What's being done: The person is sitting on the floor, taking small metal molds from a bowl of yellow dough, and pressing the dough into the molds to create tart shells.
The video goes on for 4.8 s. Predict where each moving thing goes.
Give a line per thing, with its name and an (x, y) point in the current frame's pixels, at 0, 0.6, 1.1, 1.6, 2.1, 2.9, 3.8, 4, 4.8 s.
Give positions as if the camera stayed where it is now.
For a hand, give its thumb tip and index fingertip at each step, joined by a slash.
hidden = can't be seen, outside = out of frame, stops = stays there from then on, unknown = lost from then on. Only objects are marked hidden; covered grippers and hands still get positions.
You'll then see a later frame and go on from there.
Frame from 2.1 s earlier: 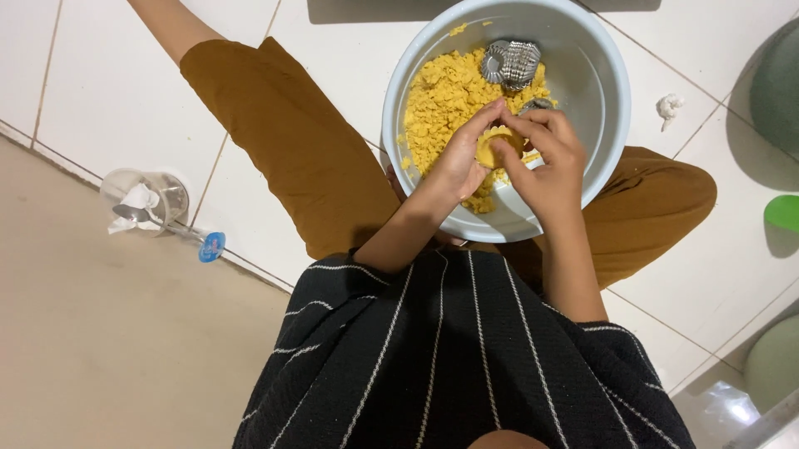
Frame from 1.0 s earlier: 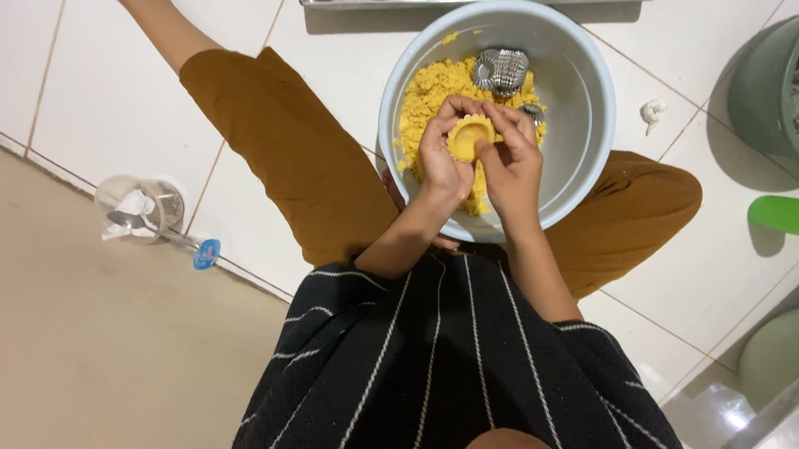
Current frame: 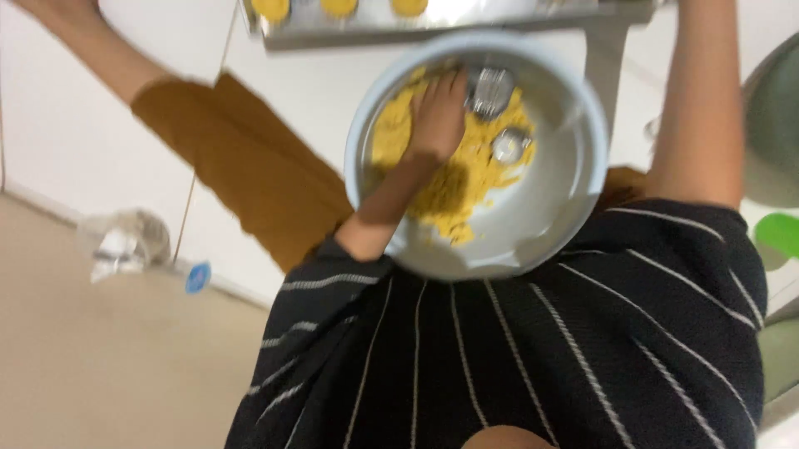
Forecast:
fluted metal tart mold: hidden (447, 173) (451, 188) (448, 184) (446, 185) (431, 171) (412, 167) (423, 166) (453, 185)
left hand: (457, 114)/(460, 75) (436, 166)/(440, 152) (439, 185)/(441, 174) (436, 180)/(436, 173) (432, 177)/(432, 172) (420, 177)/(420, 165) (406, 174)/(398, 137) (416, 157)/(427, 145) (416, 146)/(463, 170)

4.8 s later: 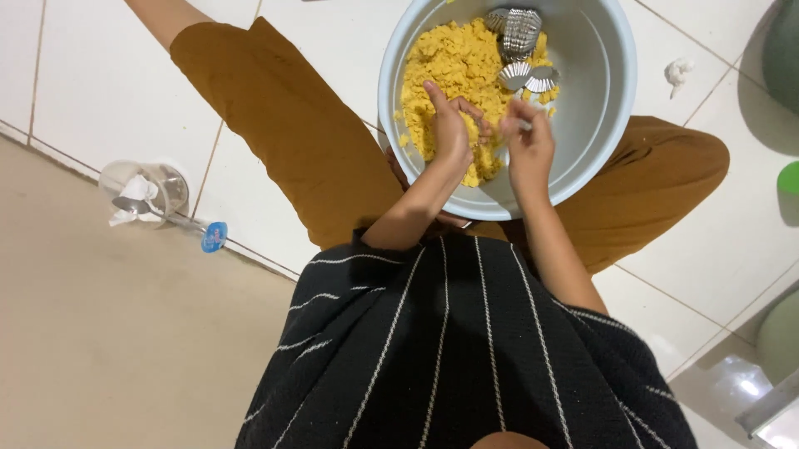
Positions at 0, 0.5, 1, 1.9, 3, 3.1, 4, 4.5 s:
fluted metal tart mold: (466, 128) (490, 119) (492, 128) stops
left hand: (426, 86)/(477, 112) (496, 121)/(495, 106) (495, 125)/(483, 108) (485, 125)/(469, 120) (495, 131)/(473, 122) (489, 126)/(471, 121) stops
right hand: (496, 126)/(512, 98) (493, 130)/(499, 112) (493, 127)/(497, 115) (485, 134)/(492, 124) (493, 130)/(497, 123) (490, 135)/(495, 122) (492, 136)/(531, 88) (489, 135)/(529, 84)

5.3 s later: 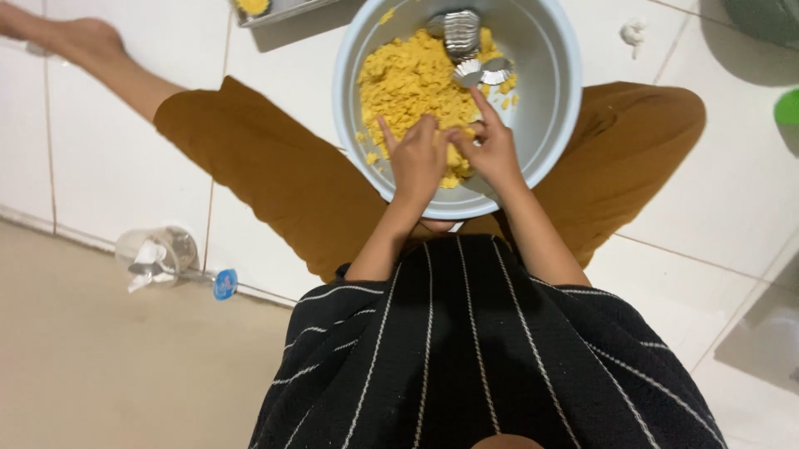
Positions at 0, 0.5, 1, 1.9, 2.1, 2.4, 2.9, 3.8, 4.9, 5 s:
fluted metal tart mold: (457, 141) (453, 141) (449, 139) (440, 139) (438, 140) hidden hidden (435, 135) (449, 138) (448, 138)
left hand: (456, 129)/(437, 127) (451, 128)/(439, 123) (453, 128)/(437, 128) (442, 138)/(442, 126) (446, 134)/(445, 124) (442, 133)/(437, 125) (443, 136)/(450, 123) (443, 123)/(448, 116) (449, 134)/(447, 112) (450, 140)/(447, 114)
right hand: (457, 134)/(476, 85) (453, 134)/(468, 92) (455, 135)/(468, 94) (435, 152)/(434, 117) (452, 135)/(449, 105) (425, 159)/(418, 125) (431, 167)/(418, 132) (450, 137)/(447, 104) (449, 131)/(443, 107) (438, 143)/(433, 113)

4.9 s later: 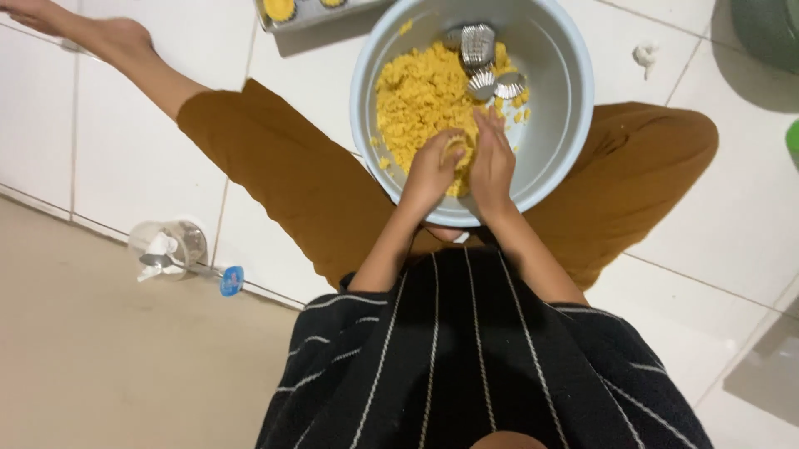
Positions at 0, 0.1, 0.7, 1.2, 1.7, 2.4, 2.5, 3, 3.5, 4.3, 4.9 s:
fluted metal tart mold: (459, 150) (459, 150) (456, 152) (458, 148) (458, 155) (463, 126) (475, 137) (480, 130) (447, 141) (486, 132) (484, 133)
left hand: (459, 146)/(459, 125) (460, 152)/(459, 126) (456, 142)/(461, 135) (460, 143)/(459, 126) (444, 127)/(467, 139) (433, 101)/(467, 105) (466, 115)/(487, 111) (472, 111)/(488, 99) (420, 87)/(451, 86) (474, 102)/(500, 105) (485, 131)/(489, 105)
right hand: (460, 143)/(456, 119) (449, 154)/(445, 125) (470, 132)/(464, 109) (480, 139)/(466, 118) (477, 123)/(459, 94) (538, 112)/(496, 98) (499, 116)/(476, 94) (505, 115)/(473, 89) (477, 122)/(451, 76) (491, 127)/(504, 108) (493, 128)/(496, 109)

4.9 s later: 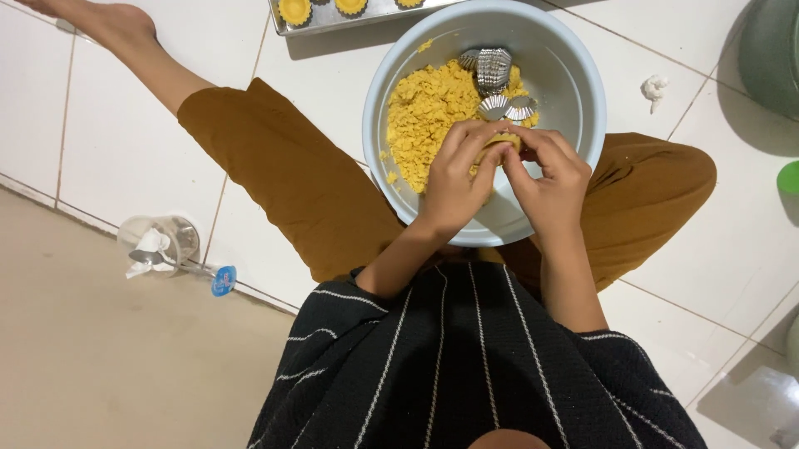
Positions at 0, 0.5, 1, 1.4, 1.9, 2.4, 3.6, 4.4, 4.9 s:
fluted metal tart mold: (499, 148) (490, 150) (483, 151) (476, 145) (483, 145) (470, 151) hidden hidden hidden
stack of metal tart molds: (493, 70) (493, 70) (493, 70) (493, 70) (493, 70) (493, 70) (493, 70) (474, 64) (491, 79)
left hand: (500, 146)/(507, 122) (496, 134)/(522, 125) (466, 122)/(489, 122) (467, 117)/(471, 121) (467, 120)/(489, 109) (464, 120)/(468, 125) outside (501, 93)/(506, 77) (481, 88)/(477, 63)
right hand: (507, 144)/(513, 126) (518, 146)/(498, 118) (571, 124)/(520, 90) (489, 135)/(500, 116) (517, 131)/(479, 96) (479, 135)/(478, 123) (457, 195)/(463, 162) (452, 217)/(470, 211) (487, 195)/(495, 192)

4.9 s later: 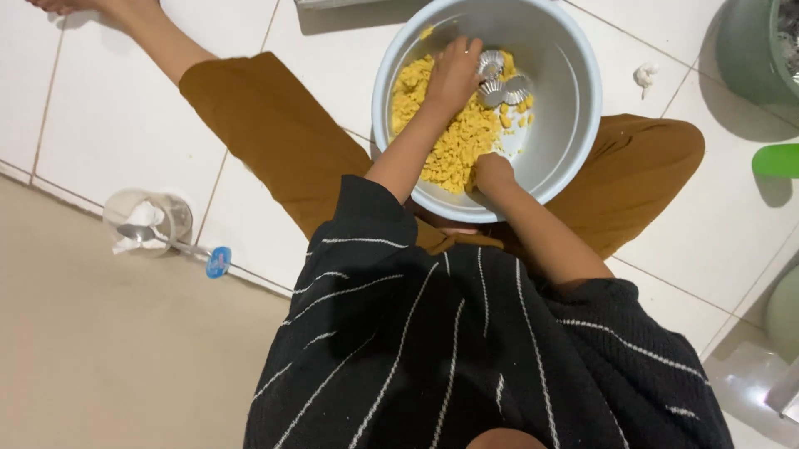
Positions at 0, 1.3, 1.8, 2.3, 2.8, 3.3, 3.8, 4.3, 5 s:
fluted metal tart mold: hidden (431, 160) (434, 150) (435, 150) (449, 149) (467, 134) (474, 139) (482, 142) (480, 150)
stack of metal tart molds: (488, 65) (452, 78) stops
left hand: (477, 77)/(475, 51) (429, 138)/(424, 131) (429, 127)/(439, 129) (424, 130)/(436, 129) (438, 128)/(449, 129) (454, 111)/(460, 121) (474, 135)/(473, 125) (484, 141)/(467, 137) (480, 142)/(466, 137)
right hand: (477, 184)/(484, 182) (481, 209)/(484, 202) (487, 168)/(496, 157) (503, 125)/(486, 142) (450, 143)/(441, 128) (467, 136)/(467, 137) (478, 145)/(479, 137) (484, 148)/(483, 145) (482, 148)/(482, 146)

